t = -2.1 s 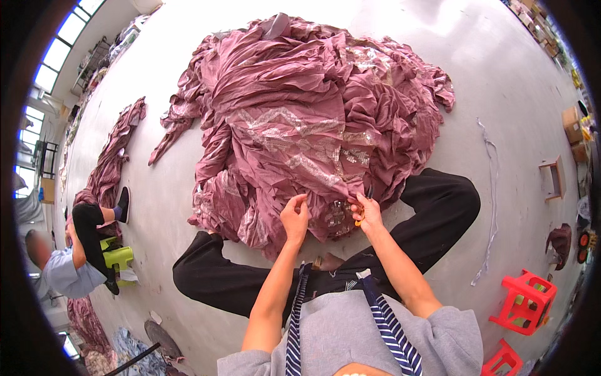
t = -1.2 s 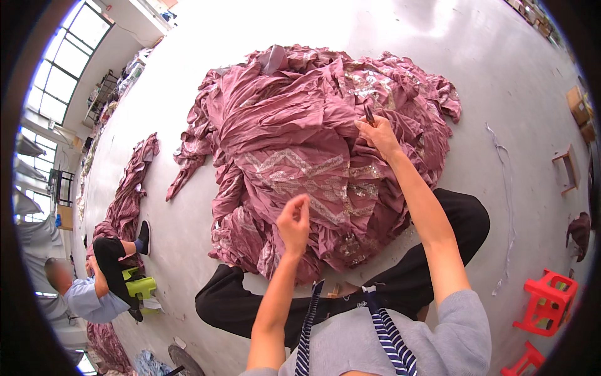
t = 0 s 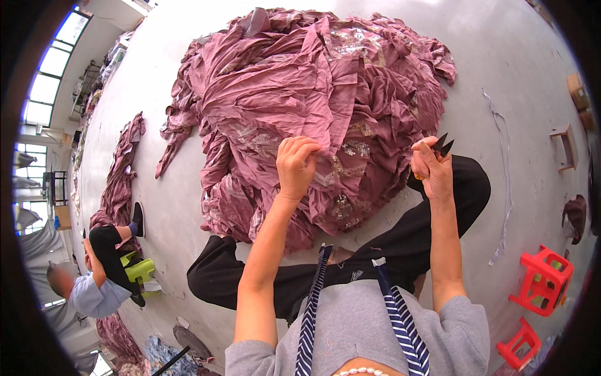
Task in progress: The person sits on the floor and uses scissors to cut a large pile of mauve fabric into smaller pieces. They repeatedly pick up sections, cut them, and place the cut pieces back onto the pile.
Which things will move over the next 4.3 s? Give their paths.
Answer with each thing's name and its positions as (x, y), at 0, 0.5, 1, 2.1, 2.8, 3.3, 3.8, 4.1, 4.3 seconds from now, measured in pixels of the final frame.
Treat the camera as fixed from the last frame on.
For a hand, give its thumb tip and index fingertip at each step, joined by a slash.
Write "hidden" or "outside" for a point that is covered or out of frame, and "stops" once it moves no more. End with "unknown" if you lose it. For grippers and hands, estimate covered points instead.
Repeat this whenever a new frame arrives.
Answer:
orange-handled thread snips: (439, 149) (379, 194) (334, 141) (349, 132) (340, 149) (340, 149) (338, 144) (339, 150) (364, 136)
mauve embroidered fabric piece: (286, 103) (288, 108) (282, 105) (279, 105) (282, 102) (283, 102) (282, 101) (280, 105) (279, 121)
left hand: (313, 153)/(317, 147) (309, 159)/(309, 154) (302, 159)/(301, 157) (314, 150)/(314, 142) (317, 149)/(316, 142) (317, 149)/(316, 142) (315, 157)/(320, 148) (330, 165)/(328, 154) (311, 186)/(304, 177)
right hand: (423, 144)/(415, 150) (363, 197)/(364, 183) (336, 143)/(328, 138) (337, 132)/(342, 128) (328, 148)/(340, 146) (329, 148)/(338, 146) (327, 146)/(327, 148) (330, 152)/(330, 152) (353, 120)/(356, 121)

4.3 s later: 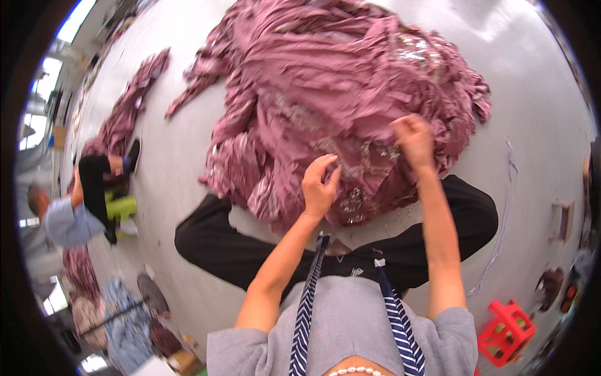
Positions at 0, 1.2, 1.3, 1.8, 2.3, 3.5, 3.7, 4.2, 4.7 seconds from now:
orange-handled thread snips: (402, 141) (382, 197) (371, 195) (373, 185) (374, 177) (404, 167) (409, 167) (354, 160) (340, 137)
mauve embroidered fabric piece: (268, 196) (275, 193) (292, 201) (301, 205) (322, 199) (317, 158) (313, 156) (302, 163) (301, 162)
left hand: (335, 171)/(331, 160) (283, 200)/(282, 199) (295, 196)/(298, 198) (332, 181)/(333, 176) (331, 196)/(324, 182) (284, 141)/(295, 143) stops
right hand: (397, 122)/(400, 124) (375, 193)/(370, 199) (363, 192)/(360, 196) (353, 193)/(350, 193) (363, 183)/(360, 185) (395, 163)/(392, 161) (402, 161)/(400, 159) (340, 156)/(341, 151) (328, 138)/(333, 142)

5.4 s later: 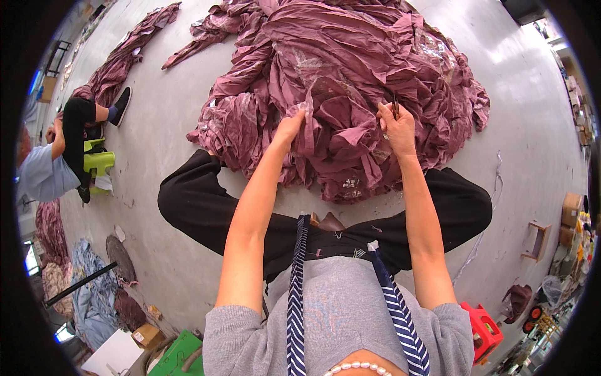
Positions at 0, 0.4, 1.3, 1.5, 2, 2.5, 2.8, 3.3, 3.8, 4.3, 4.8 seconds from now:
orange-handled thread snips: (394, 109) (395, 117) (382, 149) (378, 150) (377, 152) (408, 131) (409, 111) (356, 42) (349, 43) (349, 43) hidden
mauve embroidered fabric piece: (338, 127) (323, 120) (315, 128) (315, 128) (310, 129) (313, 149) (318, 156) (306, 151) stops
left hand: (306, 111)/(303, 122) (368, 142)/(367, 133) (353, 152)/(355, 147) (354, 153)/(353, 148) (355, 156)/(353, 151) (362, 199)/(364, 195) (358, 210)/(358, 206) (261, 169)/(261, 156) (231, 168)/(228, 161) (238, 179)/(234, 182) (230, 230)/(216, 224)
right hand: (380, 105)/(380, 116) (379, 116)/(380, 126) (371, 149)/(376, 151) (368, 150)/(374, 151) (366, 152)/(372, 154) (410, 124)/(406, 127) (408, 102)/(404, 107) (355, 47)/(360, 42) (367, 37)/(366, 40) (390, 65)/(392, 75) (304, 79)/(310, 82)

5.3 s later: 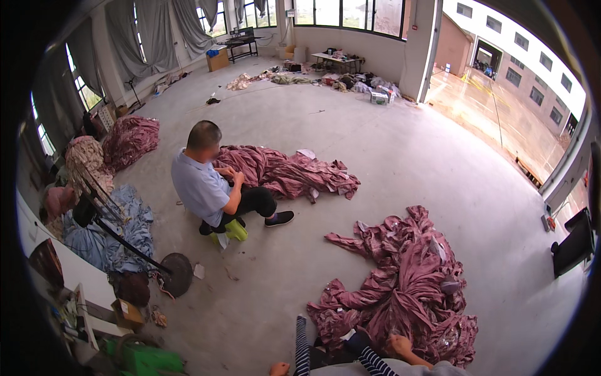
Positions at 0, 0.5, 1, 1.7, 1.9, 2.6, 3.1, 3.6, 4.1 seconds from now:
left hand: (291, 362)/(289, 360) (285, 288)/(285, 292) (300, 233)/(301, 238) (336, 114)/(336, 117) (338, 108)/(338, 111) (313, 101)/(313, 104) (313, 73)/(313, 76) (295, 92)/(296, 95) (295, 61)/(295, 63)
right hand: (391, 335)/(389, 342) (375, 292)/(370, 303) (377, 205)/(375, 210) (394, 190)/(396, 195) (390, 162)/(392, 165) (373, 110)/(374, 112) (362, 100)/(362, 101) (334, 68)/(334, 69) (336, 74)/(337, 76)

